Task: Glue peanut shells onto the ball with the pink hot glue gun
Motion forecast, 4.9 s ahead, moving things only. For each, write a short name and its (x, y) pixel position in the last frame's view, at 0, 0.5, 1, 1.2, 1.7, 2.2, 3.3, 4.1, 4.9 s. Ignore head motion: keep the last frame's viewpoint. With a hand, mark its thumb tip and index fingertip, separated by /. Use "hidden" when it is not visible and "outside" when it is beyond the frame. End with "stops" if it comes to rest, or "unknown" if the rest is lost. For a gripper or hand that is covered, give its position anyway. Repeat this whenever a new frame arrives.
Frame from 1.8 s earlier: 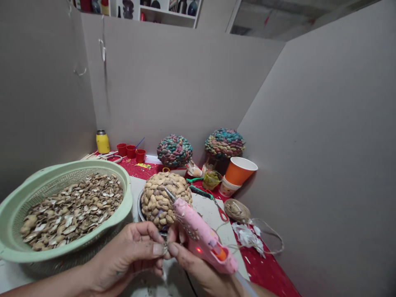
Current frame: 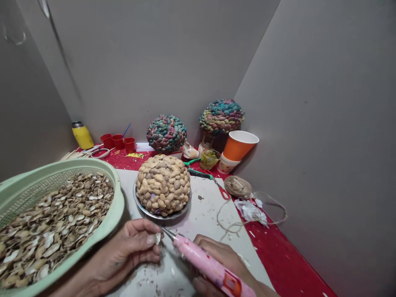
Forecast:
pink hot glue gun: (209, 266) (208, 265) (203, 272) (202, 272) (203, 266) (201, 268) (203, 247) (191, 254) (191, 255)
peanut shell piece: (158, 238) (158, 236) (158, 235) (158, 233) (158, 222) (158, 227) (155, 222) stops
left hand: (157, 239)/(158, 233) (156, 238)/(155, 232) (158, 237)/(155, 230) (158, 237)/(156, 228) (161, 226)/(154, 222) (159, 229)/(153, 224) (153, 224)/(146, 218) stops
right hand: (192, 277)/(200, 276) (193, 271)/(203, 274) (188, 280)/(202, 278) (187, 282)/(201, 278) (188, 272)/(201, 274) (185, 275)/(198, 273) (187, 255)/(198, 258) (183, 262)/(192, 259) (178, 260)/(191, 259)

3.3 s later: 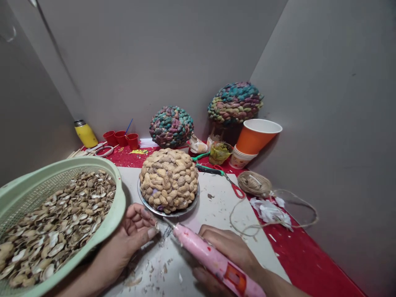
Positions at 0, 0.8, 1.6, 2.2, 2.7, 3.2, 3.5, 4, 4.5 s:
pink hot glue gun: (212, 258) (199, 265) (199, 264) (199, 262) (200, 261) (200, 261) (200, 262) (200, 263) (200, 266)
left hand: (155, 229)/(148, 222) (155, 228)/(148, 220) (157, 228)/(148, 220) (157, 228)/(148, 221) (155, 229)/(147, 219) (154, 228)/(145, 218) stops
right hand: (193, 269)/(206, 270) (188, 276)/(200, 268) (183, 271)/(199, 267) (181, 267)/(198, 266) (182, 262)/(200, 265) (188, 263)/(201, 266) (184, 259)/(198, 264) (185, 263)/(199, 265) (182, 266)/(200, 268)

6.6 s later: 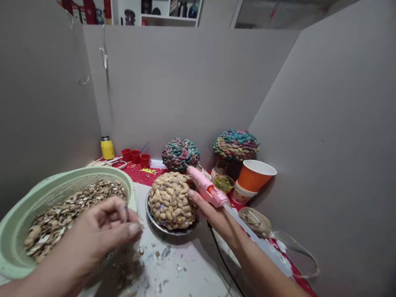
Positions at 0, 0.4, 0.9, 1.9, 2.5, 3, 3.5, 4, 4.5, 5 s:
pink hot glue gun: (205, 186) (203, 192) (206, 194) (206, 196) stops
peanut shell piece: (140, 224) (160, 219) (163, 231) (159, 215) (158, 210) hidden hidden hidden hidden hidden
left hand: (136, 228)/(119, 225) (167, 214)/(154, 213) (172, 229)/(155, 232) (163, 207)/(152, 213) (162, 205)/(156, 212) (153, 212)/(153, 213) (148, 221)/(148, 211) (151, 206)/(145, 193) (155, 205)/(151, 191) (156, 206)/(154, 190)

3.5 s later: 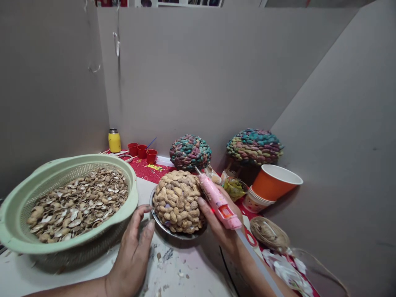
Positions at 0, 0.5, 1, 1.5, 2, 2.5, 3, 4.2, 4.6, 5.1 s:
pink hot glue gun: (218, 201) (218, 201) (218, 201) (219, 202) (220, 201) (223, 190) (222, 199) (213, 199) stops
unpainted peanut shell ball: (179, 202) (179, 202) (179, 202) (179, 201) (179, 201) (182, 201) (185, 201) (192, 204) stops
left hand: (151, 220)/(152, 208) (155, 204)/(149, 189) (160, 204)/(156, 188) (161, 205)/(159, 187) (162, 204)/(160, 188) (159, 214)/(155, 195) (159, 217)/(155, 198) (172, 213)/(185, 212) (172, 215)/(184, 214) (170, 214)/(181, 214)
right hand: (200, 198)/(200, 183) (199, 198)/(200, 183) (198, 198)/(200, 184) (199, 199)/(199, 185) (200, 199)/(201, 186) (205, 191)/(203, 191) (204, 197)/(202, 178) (200, 200)/(199, 183) stops

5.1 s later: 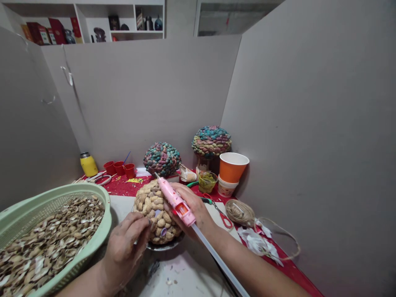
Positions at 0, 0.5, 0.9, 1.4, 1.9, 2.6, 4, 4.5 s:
pink hot glue gun: (176, 202) (177, 202) (171, 209) (170, 213) (170, 213) (170, 213) (196, 190) (243, 180)
left hand: (144, 228)/(152, 225) (142, 243)/(151, 227) (146, 248)/(153, 224) (130, 266)/(136, 275) (145, 219)/(133, 195) (147, 218)/(138, 195) unknown
right hand: (167, 208)/(162, 190) (166, 207)/(162, 188) (159, 215)/(161, 201) (161, 217)/(160, 198) (162, 217)/(161, 200) (161, 218)/(160, 199) (179, 195)/(178, 184) (212, 181)/(208, 164)

